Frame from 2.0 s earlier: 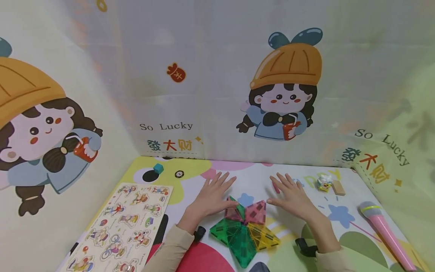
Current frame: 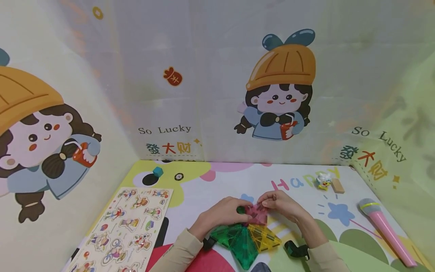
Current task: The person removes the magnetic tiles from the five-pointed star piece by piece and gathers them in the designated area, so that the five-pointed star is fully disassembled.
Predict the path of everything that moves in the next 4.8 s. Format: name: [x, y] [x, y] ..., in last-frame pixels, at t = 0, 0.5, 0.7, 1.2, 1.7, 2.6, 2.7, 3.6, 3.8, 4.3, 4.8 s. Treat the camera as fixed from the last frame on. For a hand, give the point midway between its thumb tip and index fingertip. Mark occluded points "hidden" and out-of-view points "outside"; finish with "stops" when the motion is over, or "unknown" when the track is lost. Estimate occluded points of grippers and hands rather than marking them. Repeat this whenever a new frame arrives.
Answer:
pink triangular magnetic tile: [261, 216] [270, 208] [277, 200] [282, 197] [281, 198] [285, 198] stops
pink triangular magnetic tile: [253, 210] [253, 210] [253, 210] [253, 210] [253, 210] [253, 212] [252, 212] [252, 207] [256, 200] [279, 182] [280, 184]
right hand: [261, 205] [273, 196] [282, 190] [293, 192] [287, 192] [258, 208] [258, 207] [260, 203] [265, 196] [290, 180] [294, 184]

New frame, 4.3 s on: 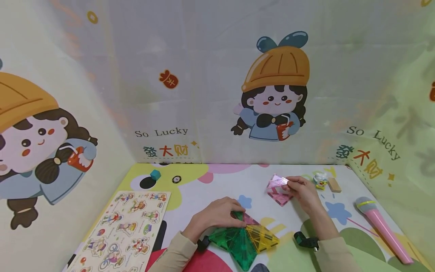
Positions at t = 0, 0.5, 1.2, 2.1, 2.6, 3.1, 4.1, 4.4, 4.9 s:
right hand: [287, 181] [291, 184] [261, 210] [254, 220] [253, 222] [252, 223] [243, 223] stops

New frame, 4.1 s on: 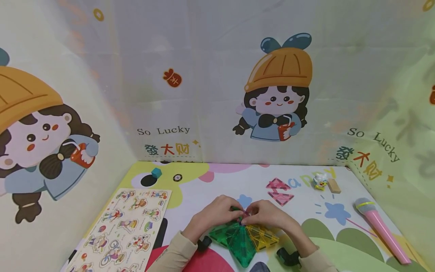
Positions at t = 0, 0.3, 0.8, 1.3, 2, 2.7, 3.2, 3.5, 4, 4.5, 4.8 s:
pink triangular magnetic tile: [247, 216] [246, 217] [246, 217] [252, 214] [265, 211] [268, 216] [270, 222] stops
left hand: [245, 217] [243, 216] [242, 215] [242, 215] [240, 212] [234, 205] [229, 206] [229, 204] [230, 203] stops
right hand: [244, 221] [243, 222] [243, 222] [254, 214] [268, 209] [274, 214] [259, 211] [248, 210] [244, 211] [241, 213] [240, 213]

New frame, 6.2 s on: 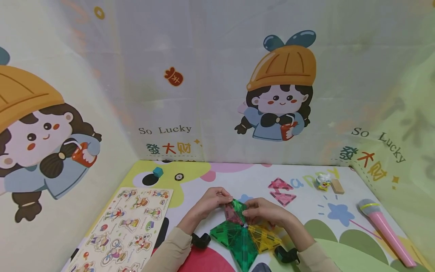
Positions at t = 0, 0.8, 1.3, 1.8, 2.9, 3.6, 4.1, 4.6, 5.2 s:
green triangular magnetic tile: [239, 209] [240, 210] [240, 209] [240, 209] [253, 189] [254, 179] stops
pink triangular magnetic tile: [230, 214] [232, 214] [232, 214] [232, 215] [231, 217] [230, 217] [230, 219] [229, 224] [229, 224]
multicolored magnetic tile star: [247, 240] [246, 241] [247, 242] [247, 242] [247, 242] [247, 242] [247, 244] [244, 250] [244, 250]
left hand: [232, 201] [233, 201] [232, 201] [232, 203] [232, 206] [232, 206] [231, 208] [228, 216] [228, 217]
right hand: [244, 216] [245, 214] [246, 210] [245, 209] [256, 186] [258, 171] [247, 222] [247, 233] [239, 234]

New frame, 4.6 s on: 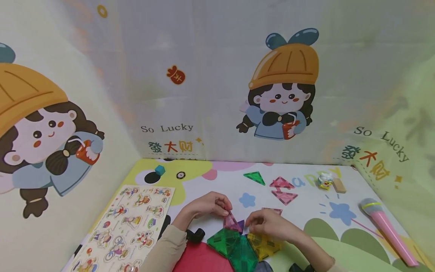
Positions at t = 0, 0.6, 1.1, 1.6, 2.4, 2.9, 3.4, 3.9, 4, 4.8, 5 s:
pink triangular magnetic tile: [230, 222] [230, 222] [234, 213] [238, 208] [252, 192] stops
purple triangular magnetic tile: [240, 226] [240, 226] [240, 226] [240, 226] [240, 226] [240, 226] [237, 228] [235, 223] [235, 223] [235, 223] [233, 220]
left hand: [229, 215] [229, 215] [229, 209] [232, 206] [231, 220] [229, 227] [229, 228] [230, 229] [230, 228] [227, 232] [226, 233]
right hand: [248, 231] [240, 232] [240, 234] [248, 208] [263, 189] [263, 194] [241, 231] [239, 228] stops

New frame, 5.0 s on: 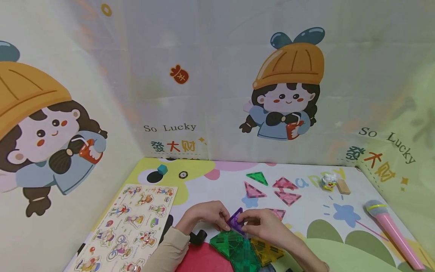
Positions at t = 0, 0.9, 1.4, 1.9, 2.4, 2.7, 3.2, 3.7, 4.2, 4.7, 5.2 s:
purple triangular magnetic tile: [237, 221] [246, 215] stops
green triangular magnetic tile: [226, 236] [226, 236] [228, 234] [229, 230] [228, 216] [227, 200] [226, 176] stops
green triangular magnetic tile: [222, 246] [222, 246] [222, 246] [222, 246] [222, 246] [222, 246] [222, 246] [222, 246] [225, 238] [226, 235] [221, 219]
left hand: [229, 233] [228, 236] [229, 234] [225, 230] [225, 214] [225, 198] [221, 174] [214, 181] [217, 230] [217, 230] [210, 214]
right hand: [240, 229] [246, 231] [241, 238] [239, 238] stops

